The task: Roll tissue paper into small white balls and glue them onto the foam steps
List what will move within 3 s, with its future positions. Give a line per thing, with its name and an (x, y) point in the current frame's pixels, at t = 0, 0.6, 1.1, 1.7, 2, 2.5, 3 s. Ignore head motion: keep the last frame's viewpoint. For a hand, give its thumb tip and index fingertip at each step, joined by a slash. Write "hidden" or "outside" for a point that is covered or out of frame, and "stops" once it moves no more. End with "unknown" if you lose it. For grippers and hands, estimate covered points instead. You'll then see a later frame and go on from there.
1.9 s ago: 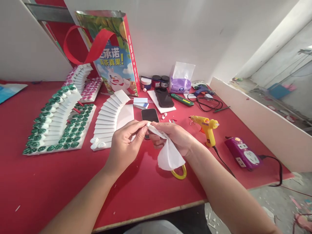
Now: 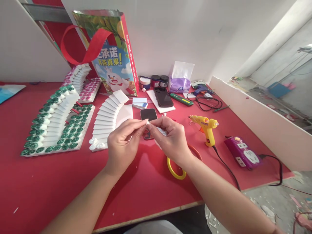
white tissue paper: (155, 129) (163, 138) (165, 143) (161, 147) (163, 146) (167, 156) (166, 149)
left hand: (146, 126)/(151, 122) (145, 126)/(147, 123) (146, 126)/(149, 124) (145, 128)/(151, 121) (148, 128)/(153, 123) (146, 128)/(154, 128) (143, 125)/(148, 122)
right hand: (146, 125)/(148, 129) (157, 109)/(149, 129) (149, 124)/(146, 128) (149, 125)/(149, 129) (147, 126)/(151, 130) (147, 124)/(145, 144) (146, 124)/(152, 131)

